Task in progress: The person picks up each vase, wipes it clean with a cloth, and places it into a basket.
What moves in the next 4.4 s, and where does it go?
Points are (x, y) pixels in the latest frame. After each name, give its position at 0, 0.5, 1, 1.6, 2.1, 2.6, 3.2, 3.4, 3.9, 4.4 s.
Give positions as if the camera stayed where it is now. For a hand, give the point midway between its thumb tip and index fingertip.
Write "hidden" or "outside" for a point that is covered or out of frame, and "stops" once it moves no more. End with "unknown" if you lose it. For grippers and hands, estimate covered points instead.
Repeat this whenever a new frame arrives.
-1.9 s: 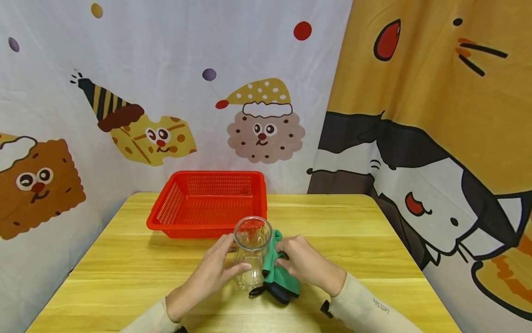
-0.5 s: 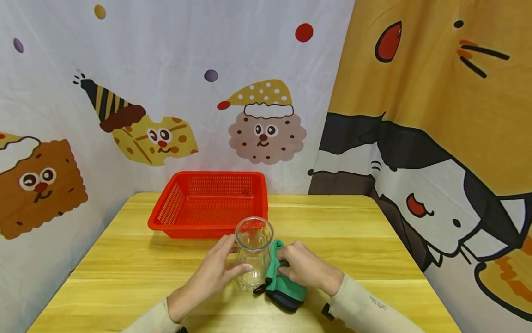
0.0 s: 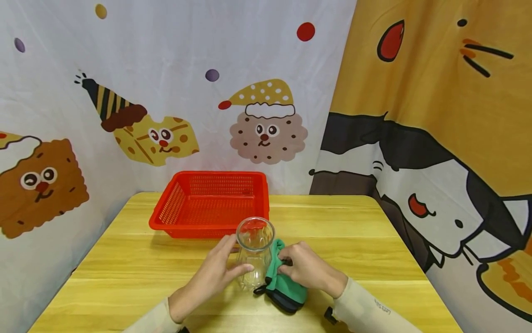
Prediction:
green and black cloth: (284, 278) (283, 275) (280, 269) (278, 260) (279, 255) (276, 256) (278, 259) (279, 261) (282, 270) (285, 278)
right hand: (283, 272) (279, 270) (274, 260) (276, 250) (280, 247) (277, 248) (277, 253) (277, 256) (282, 266) (284, 272)

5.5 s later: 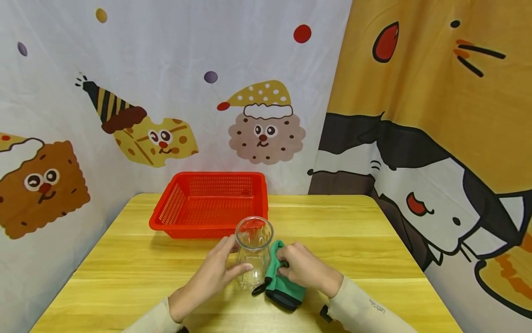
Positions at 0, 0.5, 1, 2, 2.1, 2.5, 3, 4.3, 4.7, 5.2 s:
green and black cloth: (283, 277) (283, 277) (281, 274) (277, 261) (278, 260) (278, 253) (276, 254) (282, 276) stops
right hand: (283, 272) (283, 272) (277, 269) (275, 251) (276, 249) (280, 244) (279, 247) (284, 270) stops

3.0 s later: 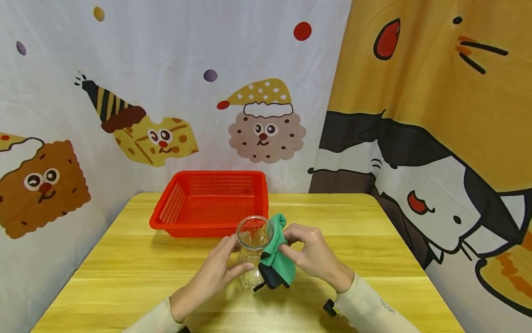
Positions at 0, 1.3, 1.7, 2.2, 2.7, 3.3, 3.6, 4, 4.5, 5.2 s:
green and black cloth: (277, 253) (283, 275) (284, 277) (284, 278) (283, 276) (278, 261) (278, 259) (287, 258) (290, 253) (291, 253)
right hand: (280, 247) (284, 269) (285, 271) (285, 273) (281, 271) (277, 254) (281, 253) (291, 253) (296, 249) (297, 248)

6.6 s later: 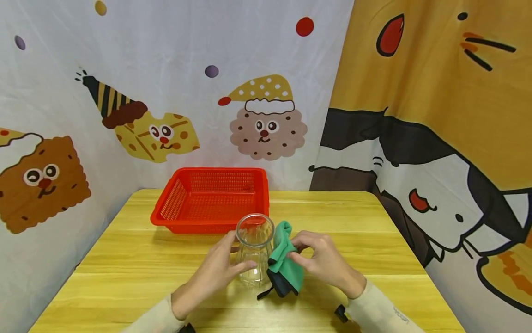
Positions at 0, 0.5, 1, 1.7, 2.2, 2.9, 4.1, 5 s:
green and black cloth: (284, 261) (278, 255) (276, 253) (279, 261) (282, 267) (285, 274) (285, 274) (282, 266)
right hand: (288, 255) (279, 247) (273, 244) (277, 255) (278, 263) (284, 270) (285, 267) (276, 259)

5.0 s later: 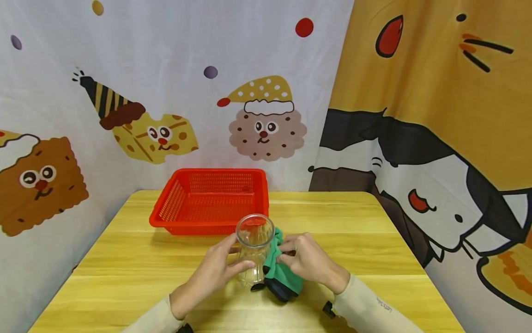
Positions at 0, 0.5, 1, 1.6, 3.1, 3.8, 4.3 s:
green and black cloth: (282, 267) (278, 258) (277, 255) (275, 255) (282, 269) (285, 274) (285, 274)
right hand: (276, 261) (275, 250) (278, 246) (277, 248) (282, 264) (285, 270) (286, 270)

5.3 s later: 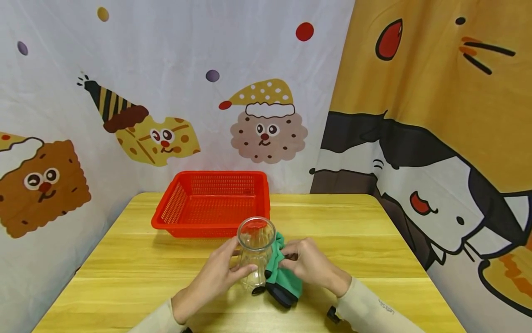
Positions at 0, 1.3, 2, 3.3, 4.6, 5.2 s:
green and black cloth: (283, 272) (277, 257) (276, 258) (287, 276) stops
right hand: (280, 268) (282, 248) (279, 251) (285, 273) stops

